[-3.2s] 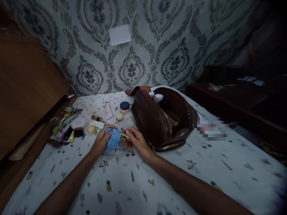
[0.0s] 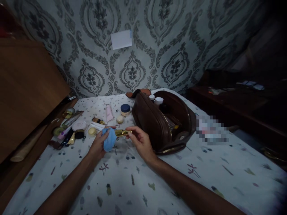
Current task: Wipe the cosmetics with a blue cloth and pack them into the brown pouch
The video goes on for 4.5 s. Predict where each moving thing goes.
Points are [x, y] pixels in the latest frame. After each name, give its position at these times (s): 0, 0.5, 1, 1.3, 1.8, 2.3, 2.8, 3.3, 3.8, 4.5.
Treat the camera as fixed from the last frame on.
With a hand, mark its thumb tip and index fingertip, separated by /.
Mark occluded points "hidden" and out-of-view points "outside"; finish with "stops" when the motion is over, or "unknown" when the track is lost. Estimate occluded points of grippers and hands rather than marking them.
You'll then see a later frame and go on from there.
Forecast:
blue cloth: [109, 140] [118, 136] [179, 162] [173, 166] [172, 171] [172, 172] [174, 174] [174, 174] [173, 174] [172, 170]
gold cosmetic tube: [121, 133] [131, 127] [187, 112] [185, 126] [178, 131] [177, 132] [180, 132] [179, 132] [180, 132] [182, 131]
left hand: [113, 129]/[113, 127] [123, 123]/[119, 124] [176, 166]/[175, 134] [171, 169]/[182, 150] [167, 174]/[181, 150] [167, 175]/[181, 152] [167, 178]/[181, 153] [169, 178]/[181, 153] [165, 177]/[180, 152] [164, 173]/[179, 148]
right hand: [128, 131]/[126, 130] [139, 129]/[135, 124] [199, 105]/[198, 99] [193, 121]/[188, 121] [188, 130]/[185, 133] [189, 132]/[183, 133] [196, 141]/[188, 141] [202, 146]/[195, 145] [200, 145]/[189, 140] [213, 143]/[191, 140]

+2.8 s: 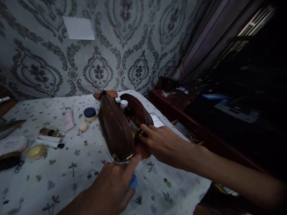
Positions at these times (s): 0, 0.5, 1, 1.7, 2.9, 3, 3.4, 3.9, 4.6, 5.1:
blue cloth: [134, 182] [133, 182] [133, 182] [132, 179] [79, 130] [80, 129] [75, 137] [88, 128] [75, 153] [58, 151]
peach jar with navy lid: [90, 114] [90, 114] [90, 114] [90, 114] [90, 114] [90, 114] [90, 114] [92, 113] [90, 145] [82, 146]
left hand: [127, 189]/[140, 156] [129, 188]/[140, 156] [126, 188]/[139, 155] [125, 184]/[138, 152] [77, 132]/[83, 123] [79, 129]/[85, 120] [77, 127]/[76, 127] [94, 116]/[95, 108] [73, 138]/[74, 142] [43, 132]/[50, 132]
right hand: [151, 142]/[145, 142] [155, 146]/[151, 146] [154, 144]/[146, 141] [162, 143]/[147, 143] [96, 166]/[81, 165] [89, 159]/[81, 149] [85, 153]/[83, 145] [87, 151]/[87, 143] [74, 163]/[85, 134] [72, 163]/[83, 140]

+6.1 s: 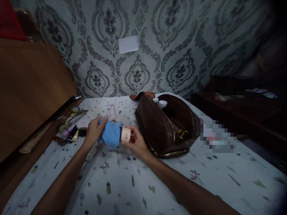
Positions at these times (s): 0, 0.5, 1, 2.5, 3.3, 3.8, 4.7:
blue cloth: [111, 133] [120, 124] [122, 130] [122, 130] [128, 131] [124, 128] [118, 129]
left hand: [108, 117]/[103, 126] [120, 130]/[114, 135] [123, 131]/[125, 127] [120, 129]/[121, 135] [132, 142]/[131, 125] [124, 132]/[126, 128] [122, 129]/[125, 126]
right hand: [120, 143]/[126, 129] [123, 138]/[128, 129] [124, 137]/[128, 133] [120, 142]/[124, 136] [130, 132]/[127, 131] [130, 131]/[129, 130] [122, 140]/[128, 131]

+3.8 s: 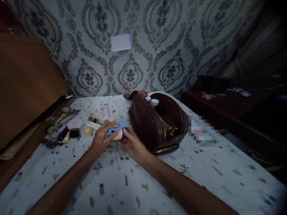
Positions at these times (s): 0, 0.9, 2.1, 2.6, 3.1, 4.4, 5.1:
blue cloth: [117, 127] [110, 129] hidden hidden hidden [149, 122] [148, 121]
peach jar with navy lid: [118, 134] [118, 134] [118, 128] [125, 124] [160, 112] hidden hidden
right hand: [123, 129]/[122, 128] [114, 139]/[121, 129] [117, 140]/[122, 121] [123, 133]/[121, 118] [169, 120]/[179, 94] [148, 101]/[145, 99] [148, 113]/[145, 112]

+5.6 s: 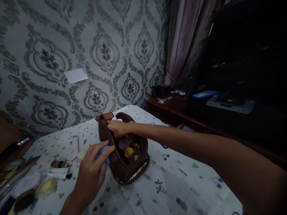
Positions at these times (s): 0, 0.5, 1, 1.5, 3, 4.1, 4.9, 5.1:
blue cloth: [105, 153] [105, 154] [104, 154] [104, 154] [87, 167] [74, 161] [75, 178] [68, 178]
small cream-colored jar: [81, 156] [81, 156] [81, 156] [81, 156] hidden [87, 161] [88, 165] [83, 168]
left hand: [102, 158]/[114, 148] [102, 158]/[114, 147] [102, 158]/[114, 148] [102, 159]/[114, 148] [80, 173]/[88, 160] [69, 163]/[73, 156] [79, 175]/[82, 162] [74, 176]/[77, 166]
right hand: [113, 135]/[107, 131] [114, 128]/[111, 124] [111, 126]/[108, 121] [112, 127]/[107, 118] [114, 162]/[103, 163] [87, 166]/[85, 158] [81, 174]/[82, 168] [76, 179]/[77, 168]

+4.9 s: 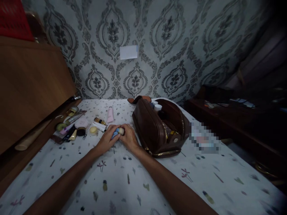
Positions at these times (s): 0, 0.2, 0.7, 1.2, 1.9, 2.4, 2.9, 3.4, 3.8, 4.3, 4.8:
blue cloth: [115, 133] [111, 131] [108, 126] [113, 133] [110, 138] [113, 138] [112, 137] [108, 131] [111, 132] [110, 131] [111, 135]
small cream-colored jar: [121, 131] [118, 131] [117, 128] [116, 129] [114, 131] [117, 132] [117, 132] [116, 129] stops
left hand: [119, 132]/[121, 125] [115, 131]/[117, 126] [110, 129]/[111, 122] [114, 133]/[115, 132] [110, 125]/[110, 131] [115, 132]/[116, 129] [114, 132]/[115, 129] [107, 126]/[108, 124] [117, 133]/[114, 122] [116, 133]/[111, 123] [116, 132]/[116, 124]
right hand: [118, 133]/[118, 130] [114, 135]/[115, 128] [114, 131]/[116, 129] [114, 133]/[114, 138] [111, 135]/[115, 129] [118, 125]/[117, 135] [118, 124]/[116, 134] [117, 128]/[116, 125] [116, 129]/[116, 126] [115, 131]/[117, 125] [118, 127]/[116, 126]

